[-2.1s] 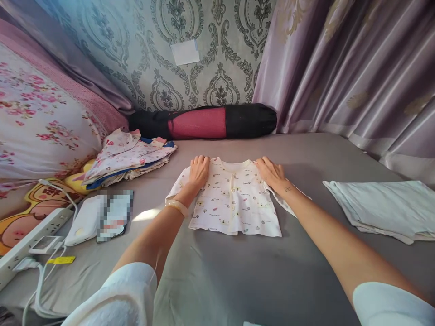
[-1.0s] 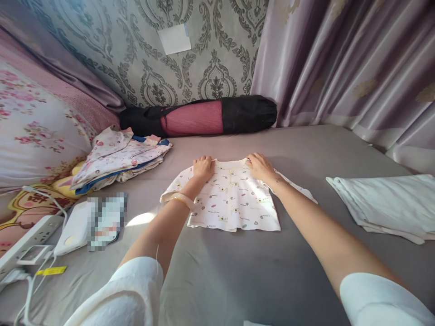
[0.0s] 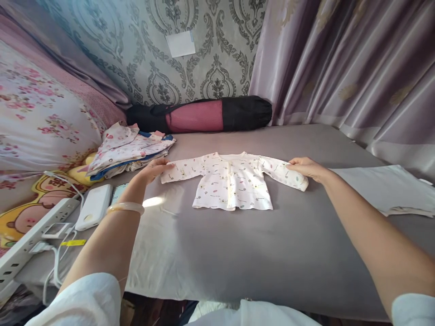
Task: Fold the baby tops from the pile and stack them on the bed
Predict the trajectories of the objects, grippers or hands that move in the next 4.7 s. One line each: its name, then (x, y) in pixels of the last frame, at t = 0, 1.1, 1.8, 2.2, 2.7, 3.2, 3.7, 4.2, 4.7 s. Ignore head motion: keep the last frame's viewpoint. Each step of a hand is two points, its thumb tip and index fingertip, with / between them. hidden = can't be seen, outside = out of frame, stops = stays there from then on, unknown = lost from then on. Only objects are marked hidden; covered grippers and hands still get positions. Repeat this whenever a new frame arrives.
left hand: (175, 165)/(170, 166) (198, 193)/(193, 199) (200, 198)/(194, 200) (204, 188)/(197, 192) (195, 194)/(195, 186) (231, 216)/(226, 212) (227, 206)/(227, 209) (194, 191)/(192, 195) (197, 194)/(195, 196)
right hand: (284, 168)/(285, 169) (264, 191)/(270, 199) (268, 202)/(280, 207) (244, 185)/(240, 182) (238, 185)/(240, 175) (233, 204)/(237, 208) (233, 191)/(240, 201) (266, 190)/(266, 195) (271, 201)/(275, 204)

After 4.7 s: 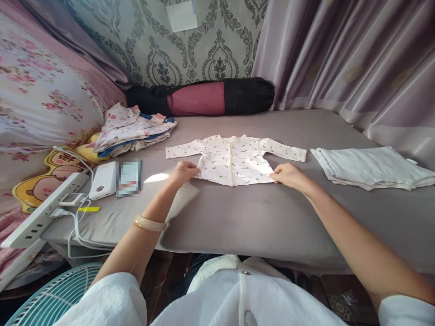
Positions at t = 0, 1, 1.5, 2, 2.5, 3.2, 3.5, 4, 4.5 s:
left hand: (200, 171)/(198, 172) (236, 167)/(233, 162) (237, 169)/(234, 158) (239, 168)/(233, 156) (238, 165)/(224, 155) (238, 165)/(219, 153) (235, 165)/(218, 154) (234, 166)/(218, 154) (235, 167)/(227, 155)
right hand: (269, 177)/(273, 180) (238, 166)/(237, 157) (238, 144)/(243, 138) (246, 137)/(245, 137) (233, 138)/(232, 139) (220, 135)/(217, 136) (221, 135)/(218, 136) (236, 152)/(237, 144) (243, 180)/(239, 169)

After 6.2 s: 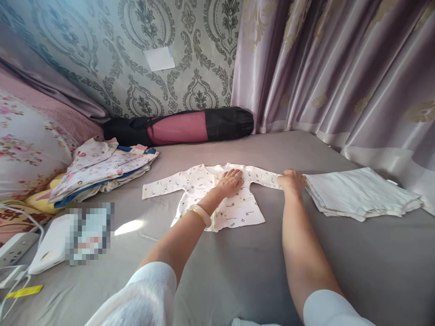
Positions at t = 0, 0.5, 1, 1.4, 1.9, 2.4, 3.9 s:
left hand: (243, 181)/(243, 173) (246, 179)/(244, 169) (249, 181)/(244, 168) (249, 181)/(245, 168) (244, 179)/(240, 168) (203, 177)/(206, 171) (207, 180)/(209, 173)
right hand: (284, 179)/(284, 175) (279, 171)/(280, 169) (279, 149)/(282, 153) (259, 144)/(262, 149) (247, 146)/(249, 154) (228, 162)/(230, 164) (226, 177)/(232, 169)

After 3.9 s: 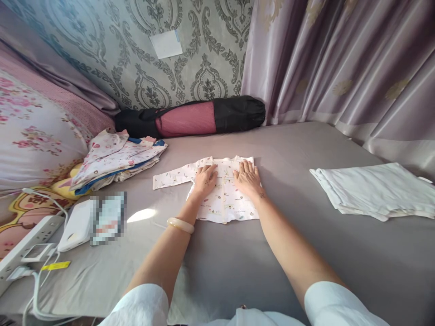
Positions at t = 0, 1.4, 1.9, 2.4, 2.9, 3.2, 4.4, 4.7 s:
left hand: (215, 172)/(217, 166) (216, 172)/(217, 165) (217, 173)/(218, 166) (212, 170)/(215, 167) (207, 174)/(209, 165) (202, 170)/(201, 163) (157, 178)/(151, 177) (162, 178)/(156, 177)
right hand: (235, 171)/(241, 163) (234, 164)/(241, 158) (223, 166)/(227, 159) (215, 167)/(217, 159) (214, 167)/(217, 160) (206, 168)/(207, 159) (195, 170)/(198, 162) (194, 170)/(198, 162)

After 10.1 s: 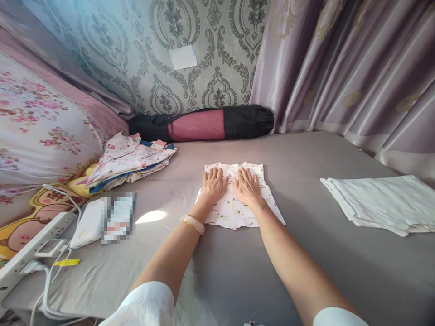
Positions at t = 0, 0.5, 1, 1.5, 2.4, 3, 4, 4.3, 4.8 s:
white patterned baby top: (234, 195) (234, 195) (234, 195) (234, 195) (234, 195) (235, 196) (235, 207) (234, 196) (234, 189)
left hand: (227, 178)/(222, 169) (226, 187)/(222, 175) (233, 218)/(229, 199) (228, 219)/(229, 205) (203, 202)/(197, 197) (207, 208)/(200, 197) (193, 208)/(196, 210) (193, 194)/(200, 194) (198, 184)/(205, 183)
right hand: (235, 180)/(237, 170) (236, 186)/(237, 176) (237, 216)/(234, 199) (240, 224)/(233, 207) (280, 196)/(277, 192) (273, 213)/(271, 208) (291, 215)/(285, 220) (284, 203)/(271, 197) (275, 194)/(267, 184)

